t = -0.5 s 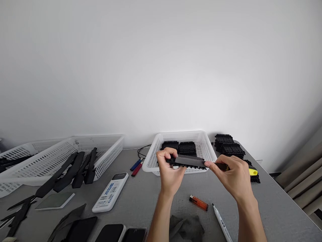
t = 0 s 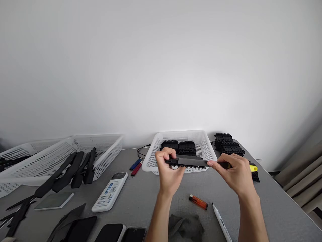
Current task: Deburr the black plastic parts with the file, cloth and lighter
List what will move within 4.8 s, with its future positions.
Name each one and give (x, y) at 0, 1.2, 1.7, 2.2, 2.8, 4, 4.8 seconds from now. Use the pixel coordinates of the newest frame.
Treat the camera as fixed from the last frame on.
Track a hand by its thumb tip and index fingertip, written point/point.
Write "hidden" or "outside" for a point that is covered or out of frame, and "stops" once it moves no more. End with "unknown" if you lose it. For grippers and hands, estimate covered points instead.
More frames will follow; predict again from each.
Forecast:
black plastic part with ribbed edges: (186, 163) (191, 165) (196, 166) (195, 166) (193, 154) (190, 158) (189, 158)
metal file with yellow-black handle: (217, 164) (214, 153) (210, 156) (208, 156) (221, 154) (220, 163) (228, 163)
left hand: (182, 163)/(168, 161) (186, 164)/(177, 162) (192, 164)/(188, 167) (188, 165)/(185, 169) (190, 155)/(179, 140) (183, 160)/(182, 157) (186, 158)/(180, 155)
right hand: (209, 163)/(220, 169) (204, 164)/(213, 165) (198, 167)/(211, 167) (206, 159)/(217, 170) (207, 153)/(210, 153) (208, 159)/(225, 169) (216, 158)/(232, 168)

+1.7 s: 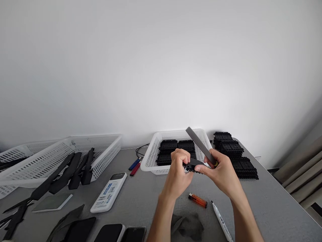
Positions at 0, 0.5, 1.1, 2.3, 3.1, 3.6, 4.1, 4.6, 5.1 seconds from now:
black plastic part with ribbed edges: (194, 165) (194, 165) (191, 153) (189, 156) stops
metal file with yellow-black handle: (208, 155) (206, 155) (219, 153) (218, 162) (226, 162) (227, 160) (234, 166) (215, 156) (217, 157)
left hand: (191, 163)/(186, 166) (186, 164)/(183, 168) (189, 154)/(177, 139) (181, 159)/(180, 156) (184, 157)/(178, 154) (185, 157)/(178, 155) (187, 156)/(179, 154) (188, 157)/(181, 152) (185, 157)/(181, 152)
right hand: (196, 166)/(209, 166) (204, 158)/(216, 168) (206, 152)/(209, 151) (206, 158)/(224, 167) (214, 157)/(231, 166) (217, 155)/(231, 165) (229, 150)/(236, 165) (200, 156)/(205, 155) (202, 158)/(207, 157)

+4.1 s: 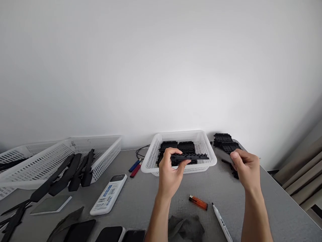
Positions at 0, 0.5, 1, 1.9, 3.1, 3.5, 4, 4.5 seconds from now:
metal file with yellow-black handle: (234, 167) (218, 159) (221, 160) hidden outside outside outside outside
white marker pen: (222, 222) (222, 222) (222, 222) (222, 222) (222, 222) (222, 222) (220, 217) (220, 189)
left hand: (187, 157)/(180, 155) (189, 158)/(182, 153) (185, 158)/(181, 153) (191, 156)/(185, 156) (180, 165)/(180, 153) (183, 164)/(183, 155) (183, 163)/(182, 150) (181, 162)/(181, 149)
right hand: (229, 151)/(237, 166) (201, 157)/(205, 156) (203, 159)/(207, 158) (197, 169)/(201, 169) (228, 207)/(221, 195) (225, 203)/(217, 196) (220, 217)/(215, 209) (227, 178)/(220, 171)

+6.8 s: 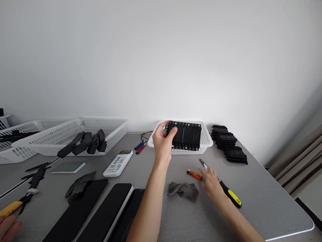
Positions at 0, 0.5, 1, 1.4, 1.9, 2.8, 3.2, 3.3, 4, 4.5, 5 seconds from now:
black plastic part with ribbed edges: (185, 136) (183, 136) (186, 140) (181, 130) (191, 133) (186, 136) (186, 137) (186, 137) (184, 136) (176, 134) (188, 138)
white marker pen: (209, 173) (213, 186) (213, 188) stops
gray cloth: (183, 190) (183, 190) (183, 180) (203, 140) (207, 129) (213, 127) (200, 125) (198, 125) (210, 126) (193, 145) (199, 125)
left hand: (177, 127)/(171, 122) (176, 127)/(170, 122) (181, 129)/(172, 122) (175, 127)/(163, 130) (193, 135)/(190, 128) (178, 125)/(186, 126) (176, 124)/(187, 123) (175, 123)/(187, 123) (172, 122)/(185, 123) (165, 121)/(178, 121) (177, 122)/(189, 123)
right hand: (210, 184)/(197, 169) (210, 190)/(198, 175) (182, 172)/(180, 177) (202, 128)/(200, 133) (207, 126)/(201, 128) (214, 127)/(211, 119) (201, 133)/(197, 121) (199, 135)/(195, 121) (212, 134)/(206, 120) (203, 152)/(191, 145) (206, 135)/(201, 120)

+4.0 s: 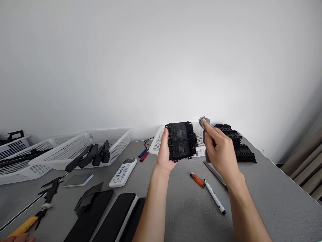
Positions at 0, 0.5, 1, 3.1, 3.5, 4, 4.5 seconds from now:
black plastic part with ribbed edges: (181, 141) (173, 139) (185, 142) hidden (176, 139) (186, 143) (177, 138)
gray cloth: (205, 128) (191, 149) (195, 128) (196, 130) (187, 148) (193, 130) (188, 148)
left hand: (167, 128)/(182, 127) (160, 127)/(174, 125) (171, 127)/(186, 127) unknown
right hand: (208, 136)/(201, 122) (202, 157)/(190, 149) (203, 138)/(197, 122) (201, 142)/(193, 130) (195, 153)/(186, 154) (198, 142)/(189, 131) (196, 155)/(188, 160)

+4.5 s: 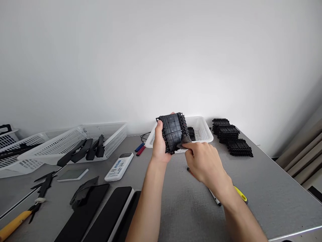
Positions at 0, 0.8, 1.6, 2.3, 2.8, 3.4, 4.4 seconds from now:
black plastic part with ribbed edges: (173, 132) (180, 134) (182, 136) (177, 132) (192, 139) (177, 133) (177, 133)
gray cloth: (185, 142) (185, 131) (197, 124) (184, 143) (195, 125) (179, 145) (178, 146)
left hand: (161, 119)/(174, 114) (170, 120)/(183, 116) (169, 120)/(184, 116) (161, 120)/(176, 114) (177, 124)/(196, 121) (162, 121)/(180, 115) (163, 120)/(182, 117)
right hand: (193, 149)/(185, 154) (189, 144)/(182, 130) (201, 137)/(191, 128) (188, 154)/(181, 151) (196, 138)/(191, 123) (185, 157)/(178, 158) (185, 159)/(177, 160)

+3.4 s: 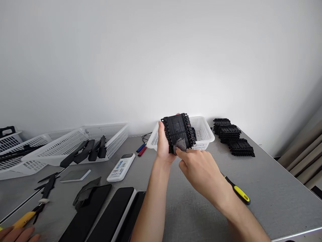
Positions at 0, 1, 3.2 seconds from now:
gray cloth: (180, 145) (179, 146) (193, 125)
right hand: (187, 157)/(180, 158) (187, 158)/(179, 160) (197, 141)/(189, 122)

